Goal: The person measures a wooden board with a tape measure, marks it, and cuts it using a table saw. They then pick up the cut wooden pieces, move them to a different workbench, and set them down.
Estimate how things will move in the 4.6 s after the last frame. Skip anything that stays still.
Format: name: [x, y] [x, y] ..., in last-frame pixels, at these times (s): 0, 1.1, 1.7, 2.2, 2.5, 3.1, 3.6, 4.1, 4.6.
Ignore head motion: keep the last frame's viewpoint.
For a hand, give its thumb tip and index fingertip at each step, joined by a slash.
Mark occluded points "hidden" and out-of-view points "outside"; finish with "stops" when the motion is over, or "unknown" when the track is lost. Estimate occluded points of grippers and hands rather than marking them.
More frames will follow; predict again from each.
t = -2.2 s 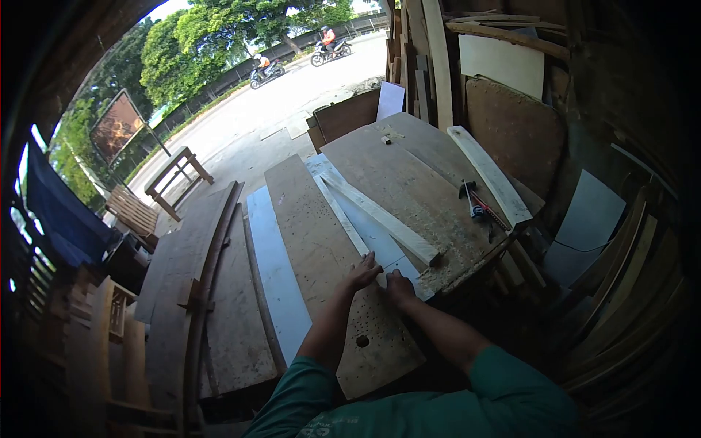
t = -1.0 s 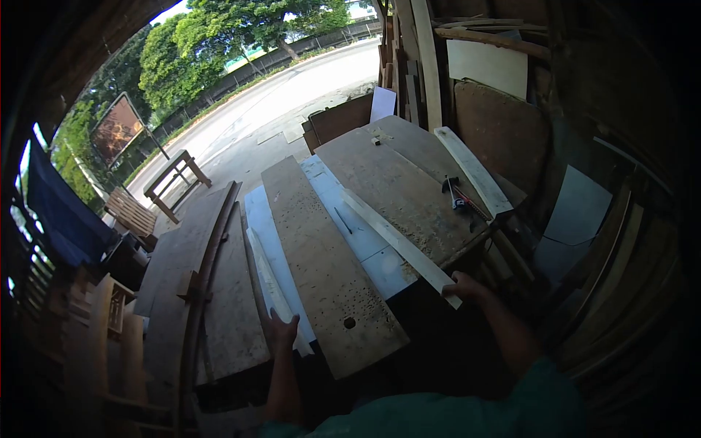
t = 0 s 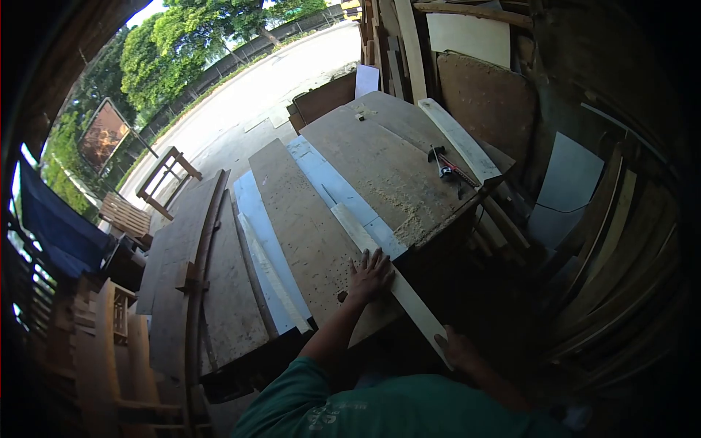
pale wooden slat: [391, 278] [379, 262] [372, 251] [367, 243] [365, 240] [357, 232] [353, 228] [350, 222] [347, 219]
left hand: [392, 273]/[386, 256] [378, 255]/[372, 236] [392, 271]/[371, 254] [386, 262]/[365, 244] unknown
right hand: [437, 336]/[446, 331] [419, 311]/[429, 310] [412, 299]/[421, 304] [404, 289]/[413, 294] [398, 283]/[408, 288] [391, 274]/[401, 278] [386, 268]/[393, 259] [381, 260]/[388, 253] [376, 256]/[384, 249]

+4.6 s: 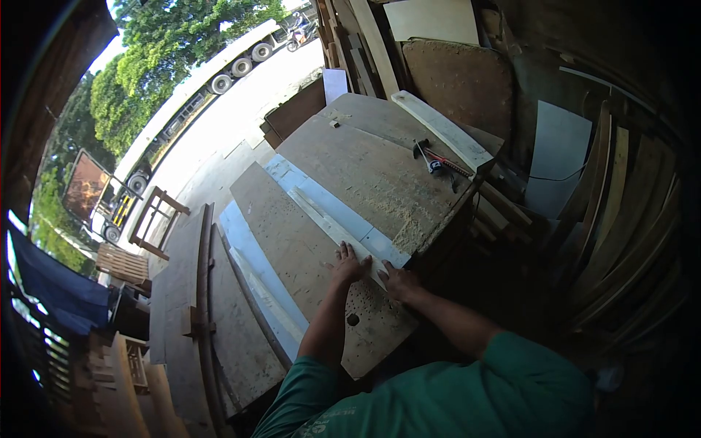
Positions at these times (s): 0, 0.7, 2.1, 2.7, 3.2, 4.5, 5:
pale wooden slat: [341, 238] [335, 236] [414, 305] [399, 293] [393, 286] [373, 273] [369, 267]
right hand: [379, 272]/[385, 262] [406, 289]/[401, 281] [477, 351]/[474, 341] [460, 337]/[459, 329] [452, 329]/[452, 323] [432, 315]/[433, 311] [423, 306]/[424, 303]

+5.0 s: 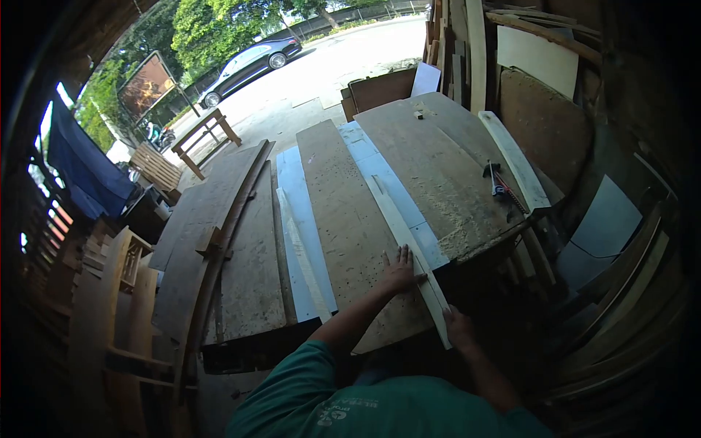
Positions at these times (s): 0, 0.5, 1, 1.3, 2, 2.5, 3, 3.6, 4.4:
pale wooden slat: [412, 255] [410, 248] [408, 242] [406, 239] [402, 226] [400, 222] [400, 226] [395, 219] [387, 204]
left hand: [425, 276]/[408, 249] [422, 267]/[404, 241] [418, 258]/[401, 233] [417, 261]/[403, 238] [436, 303]/[423, 273] [433, 302]/[419, 264] [432, 298]/[413, 258] [427, 291]/[409, 250] [418, 272]/[401, 237]
right hand: [446, 310]/[446, 308] [442, 300]/[442, 299] [438, 289]/[439, 289] [436, 284]/[437, 286] [428, 276]/[435, 279] [423, 269]/[436, 270] [435, 295]/[430, 279] [433, 280]/[426, 272] [423, 265]/[417, 257]

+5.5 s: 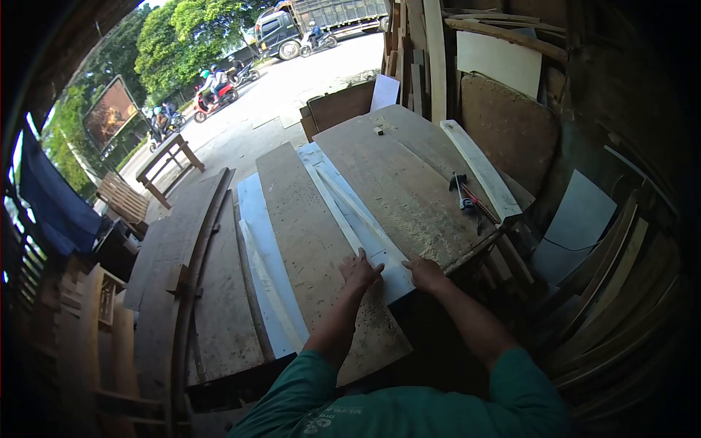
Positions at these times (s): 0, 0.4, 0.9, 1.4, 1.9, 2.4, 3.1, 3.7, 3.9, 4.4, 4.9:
pale wooden slat: [340, 219] [333, 210] [309, 210] [297, 233] [248, 267] [243, 290] [245, 297] [247, 305] stops
thin wooden offcut strip: [363, 217] [379, 230] [404, 260] [419, 282] [331, 149] [325, 123] hidden hidden hidden hidden hidden
wide pale wooden board: [483, 168] [483, 168] [483, 168] [483, 168] [483, 168] [483, 168] [487, 169] [521, 263] [473, 298] [427, 328] [414, 321]
left hand: [381, 267]/[357, 247] [360, 241]/[344, 239] [306, 226]/[316, 227] [310, 277]/[315, 274] [269, 318]/[274, 309] [273, 343]/[268, 337] [259, 339]/[246, 334] [470, 287]/[466, 283] [481, 306]/[475, 298] [436, 348]/[429, 358] [429, 320]/[423, 300]
right hand: [410, 268]/[404, 265] [428, 282]/[423, 276] [451, 329]/[447, 326] [467, 361]/[463, 354] [388, 226]/[388, 209] [480, 232]/[485, 228] [503, 214]/[517, 207] [525, 375]/[530, 349] [488, 407]/[510, 379] [467, 384]/[475, 386] [454, 377]/[468, 378]

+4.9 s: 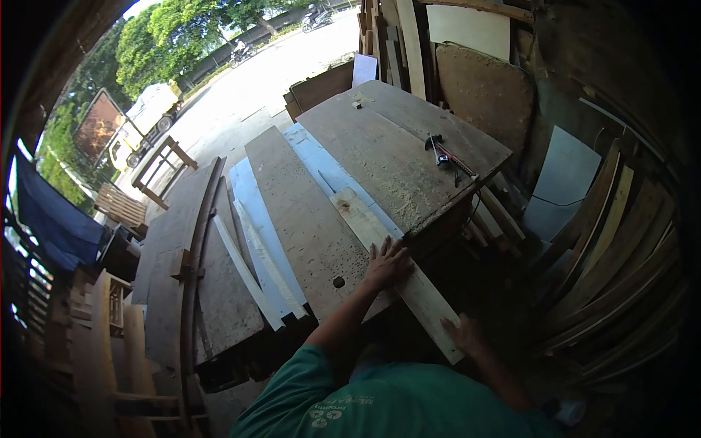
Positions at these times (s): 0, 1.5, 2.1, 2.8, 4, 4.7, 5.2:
wide pale wooden board: [399, 269] [379, 241] [372, 233] [369, 227] [403, 273] [381, 246] [365, 226]
left hand: [412, 266]/[405, 248] [392, 256]/[371, 236] [384, 247]/[363, 229] [379, 239]/[358, 222] [415, 268]/[406, 246] [390, 244]/[378, 226] unknown
right hand: [442, 321]/[459, 324] [416, 288]/[435, 292] [406, 274]/[425, 279] [402, 262]/[419, 271] [450, 323]/[463, 325] [419, 286]/[434, 289] [400, 261]/[416, 266]

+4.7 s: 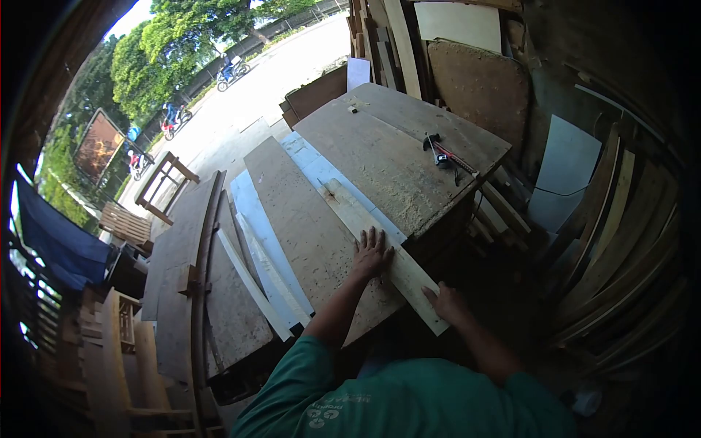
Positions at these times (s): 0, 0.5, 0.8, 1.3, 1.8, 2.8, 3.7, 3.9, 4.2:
wide pale wooden board: [383, 252] [367, 234] [364, 230] [358, 222] [349, 210] [455, 176] [404, 276] [399, 270] [393, 264]
right hand: [424, 289]/[440, 291] [404, 265]/[420, 269] [399, 260]/[416, 266] [392, 252]/[409, 258] [388, 249]/[404, 256] [500, 298]/[515, 274] [440, 326]/[461, 315] [434, 318]/[454, 308] [426, 310]/[448, 301]

